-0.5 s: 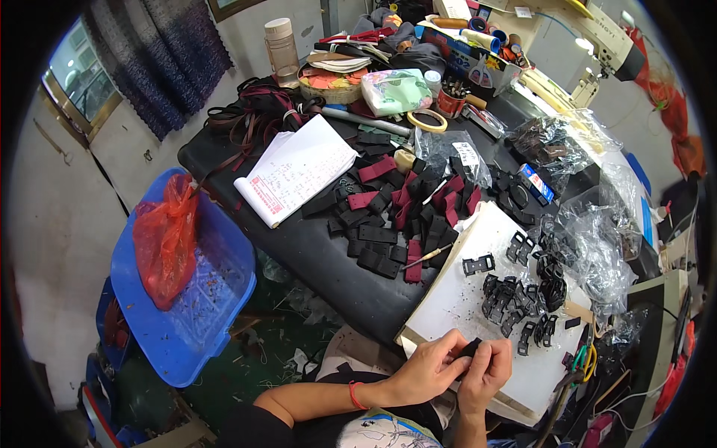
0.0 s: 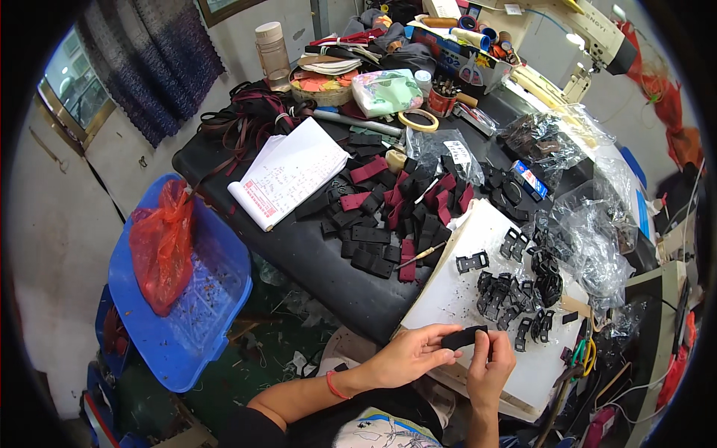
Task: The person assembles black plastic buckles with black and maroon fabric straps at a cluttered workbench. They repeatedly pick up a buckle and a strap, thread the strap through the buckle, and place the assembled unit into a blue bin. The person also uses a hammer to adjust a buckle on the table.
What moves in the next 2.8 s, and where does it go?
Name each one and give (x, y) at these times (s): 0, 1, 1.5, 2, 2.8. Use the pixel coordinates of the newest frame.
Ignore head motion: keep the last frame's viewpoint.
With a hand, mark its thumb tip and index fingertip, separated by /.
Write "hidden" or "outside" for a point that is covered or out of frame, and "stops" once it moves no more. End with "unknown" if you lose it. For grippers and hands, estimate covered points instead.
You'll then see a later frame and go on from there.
black plastic buckle: (522, 333) (520, 334) (519, 335) (479, 337) (478, 327)
left hand: (451, 351)/(462, 328) (484, 181)/(485, 168) (481, 312)/(487, 294) (479, 314)/(465, 328) (467, 328)/(463, 327)
right hand: (479, 335)/(480, 339) (514, 314)/(521, 302) (534, 319)/(538, 313) (481, 344)/(494, 335) (480, 338)/(489, 325)

